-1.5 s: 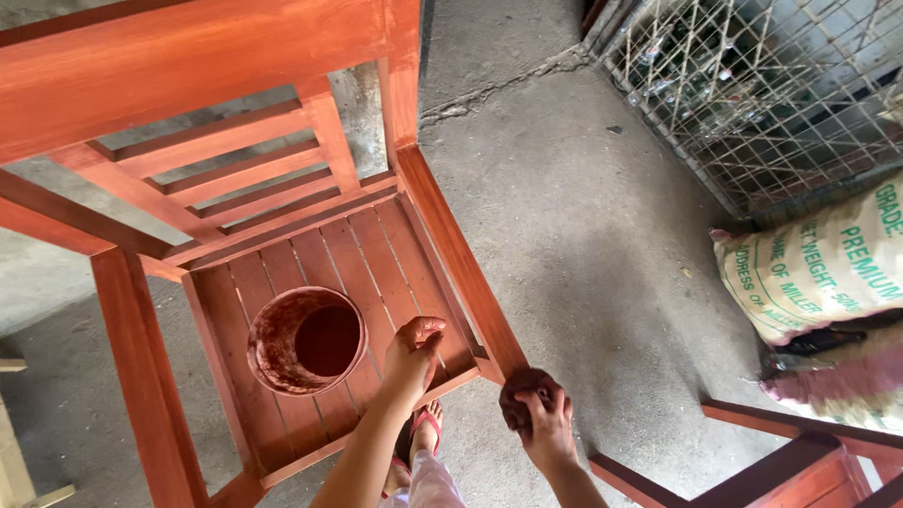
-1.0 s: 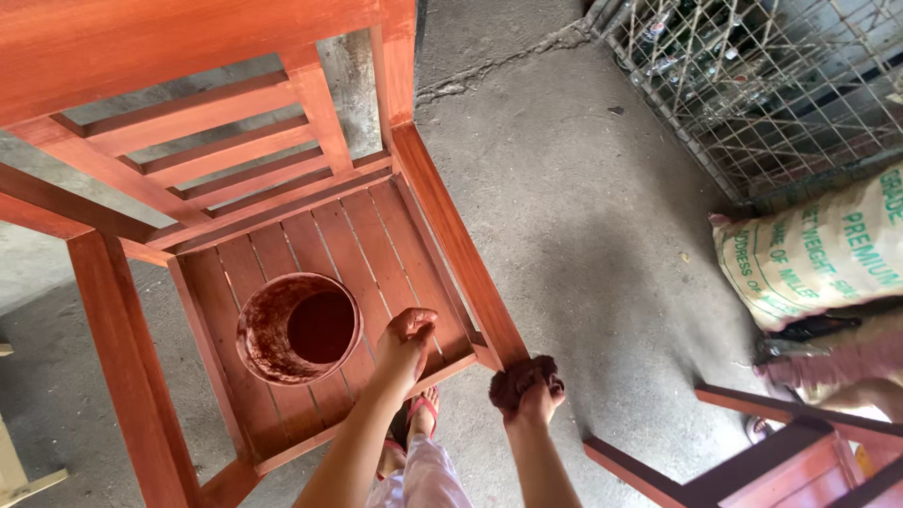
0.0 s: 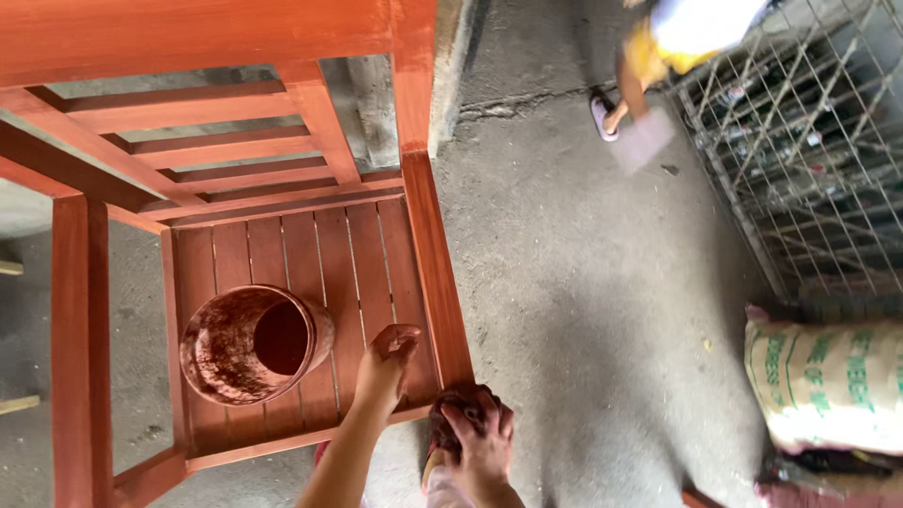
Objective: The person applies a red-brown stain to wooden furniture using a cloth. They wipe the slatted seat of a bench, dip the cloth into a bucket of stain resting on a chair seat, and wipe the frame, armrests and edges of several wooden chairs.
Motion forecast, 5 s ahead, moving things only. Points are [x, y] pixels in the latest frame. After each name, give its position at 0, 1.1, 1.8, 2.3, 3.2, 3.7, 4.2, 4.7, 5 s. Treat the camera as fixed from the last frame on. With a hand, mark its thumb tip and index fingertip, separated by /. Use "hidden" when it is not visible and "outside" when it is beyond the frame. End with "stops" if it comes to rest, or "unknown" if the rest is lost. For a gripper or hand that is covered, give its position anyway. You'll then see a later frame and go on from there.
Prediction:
red-brown stained cloth: [464, 416] [420, 171] outside [413, 120] [423, 39] [432, 140] [421, 7] [408, 146] [436, 240]
left hand: [412, 341]/[419, 333] [394, 281]/[400, 272] [366, 174]/[366, 164] [375, 223]/[375, 212] [390, 220]/[389, 209] [377, 252]/[377, 243] [391, 248]/[392, 235] [374, 303]/[373, 291] [389, 316]/[390, 305]
right hand: [446, 445]/[444, 404] [411, 195]/[405, 158] [439, 41]/[403, 2] [418, 141]/[395, 134] [421, 79]/[389, 45] [449, 158]/[416, 146] [413, 45]/outside [422, 170]/[397, 155] [442, 262]/[416, 247]

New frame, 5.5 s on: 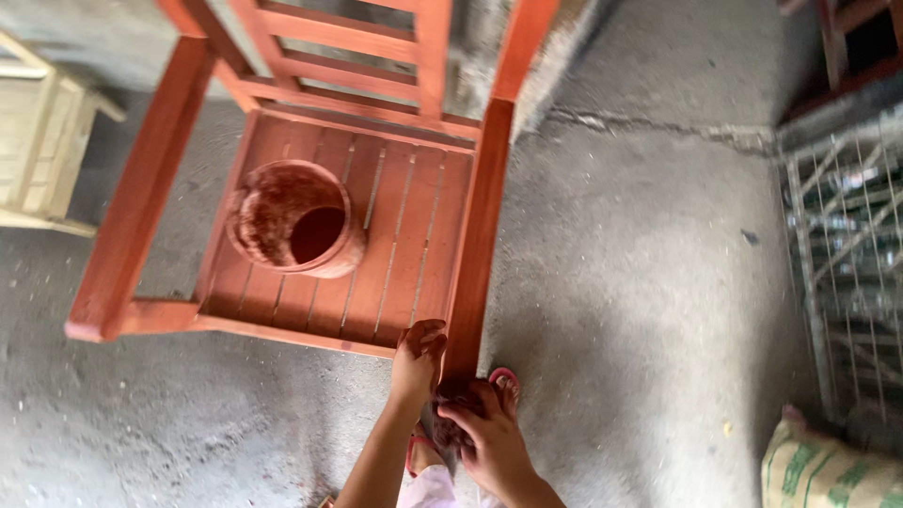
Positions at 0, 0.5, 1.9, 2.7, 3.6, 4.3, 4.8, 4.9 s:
red-brown stained cloth: [457, 422] [461, 413] [508, 200] [439, 211] [464, 163] [469, 125] [461, 237] [457, 261]
left hand: [439, 339]/[438, 324] [409, 319]/[410, 304] [435, 227]/[433, 219] [443, 245]/[423, 211] [479, 160]/[447, 148] [482, 129]/[461, 114] [471, 252]/[449, 228] [468, 277]/[444, 247]
right hand: [466, 434]/[448, 407] [464, 396]/[478, 378] [496, 200]/[512, 192] [436, 255]/[450, 195] [545, 216]/[544, 188] [548, 218]/[548, 195] [536, 256]/[538, 235] [529, 267]/[532, 245]

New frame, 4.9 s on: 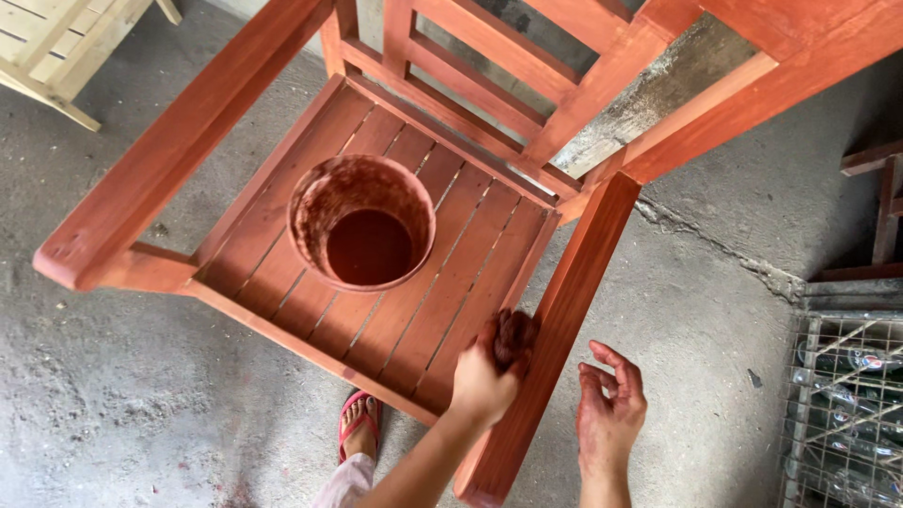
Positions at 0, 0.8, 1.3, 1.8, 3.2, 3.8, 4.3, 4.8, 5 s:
red-brown stained cloth: [512, 337] [438, 479] [464, 433] [441, 408] [434, 387] [430, 423] [434, 404] [453, 401] [458, 411]
left hand: [520, 361]/[502, 316] [450, 498]/[443, 453] [477, 447]/[462, 409] [452, 416]/[449, 394] [450, 403]/[454, 367] [431, 453]/[440, 423] [443, 417]/[434, 382] [463, 410]/[450, 381] [473, 428]/[457, 392]
right hand: [585, 373]/[597, 352] [552, 440]/[560, 416] [556, 442]/[564, 418] [570, 419]/[576, 396] [584, 412]/[584, 387] [596, 437]/[597, 409] [581, 432]/[581, 408] [587, 463]/[588, 437] [574, 455]/[575, 430]

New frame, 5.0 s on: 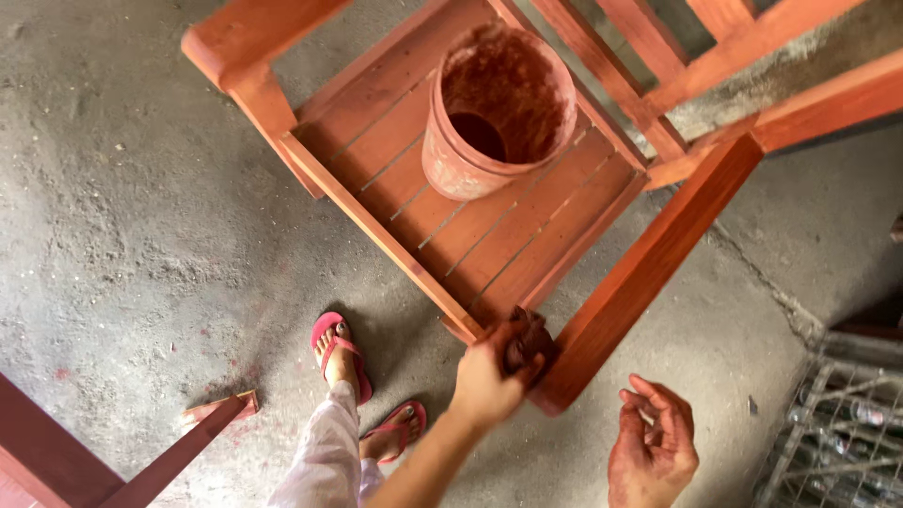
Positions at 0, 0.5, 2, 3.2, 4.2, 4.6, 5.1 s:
red-brown stained cloth: [525, 343] [577, 352] [299, 181] [296, 209] [293, 195] [285, 200] [275, 187]
left hand: [539, 361]/[526, 326] [597, 379]/[588, 340] [155, 191]/[131, 179] [150, 165]/[139, 151] [150, 151]/[134, 134] [189, 113]/[177, 101] [192, 106]/[173, 87]
right hand: [628, 411]/[637, 388] [634, 407]/[640, 387] [312, 155]/[340, 156] [311, 187]/[324, 187] [308, 176]/[330, 164] [301, 184]/[321, 181] [305, 160]/[332, 160]

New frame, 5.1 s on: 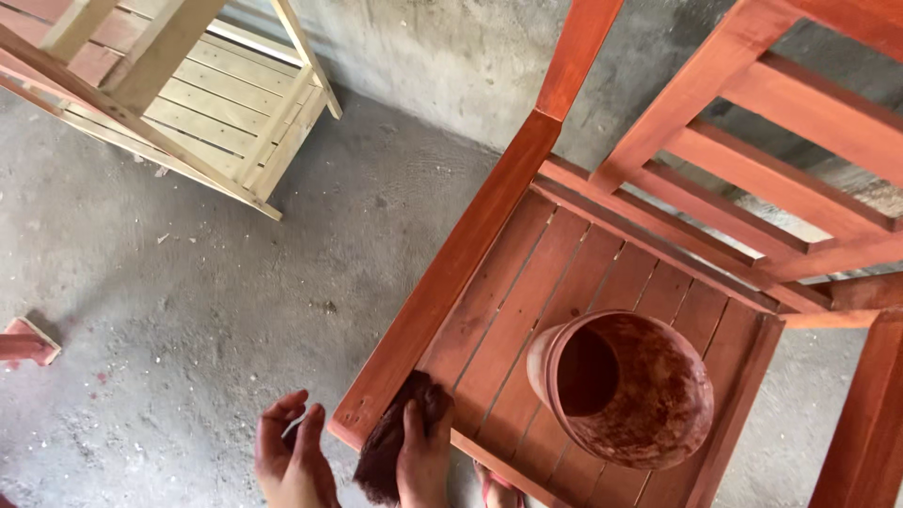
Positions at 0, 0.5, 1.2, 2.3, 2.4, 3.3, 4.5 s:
red-brown stained cloth: [395, 435] [531, 256] [365, 196] [550, 95] [548, 105] [394, 368] [404, 337]
left hand: [318, 407]/[300, 393] [335, 360]/[322, 347] [365, 232]/[393, 201] [565, 90]/[536, 91] [560, 101]/[537, 99] [396, 395]/[395, 352] [415, 345]/[422, 323]
right hand: [415, 401]/[435, 380] [532, 230]/[537, 222] [372, 229]/[385, 173] [623, 213]/[620, 188] [626, 214]/[623, 191] [525, 291]/[522, 270] [487, 257]/[481, 238]

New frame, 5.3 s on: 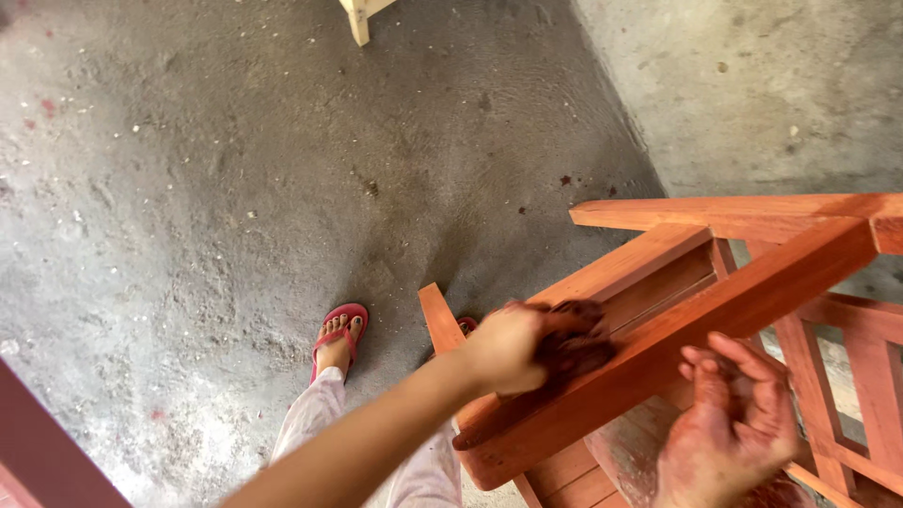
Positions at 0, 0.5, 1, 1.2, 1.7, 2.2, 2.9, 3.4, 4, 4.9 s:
red-brown stained cloth: [571, 341] [560, 354] [798, 212] [710, 260] [717, 251] [795, 219] [556, 371] [471, 429] [496, 386] outside
left hand: [557, 362]/[595, 327] [554, 386]/[573, 347] [780, 235]/[789, 194] [722, 281]/[745, 241] [708, 277]/[725, 237] [820, 251]/[814, 215] [551, 409]/[569, 357] [477, 474]/[511, 420] [499, 410]/[505, 364] outside
right hand: [706, 359]/[720, 346] [748, 377]/[752, 373] [793, 406]/[800, 394] [774, 386]/[776, 373] [808, 393]/[814, 386] [782, 417]/[786, 404] [774, 429]/[775, 418] [715, 491]/[723, 473] [663, 408]/[683, 386] outside/[718, 504]

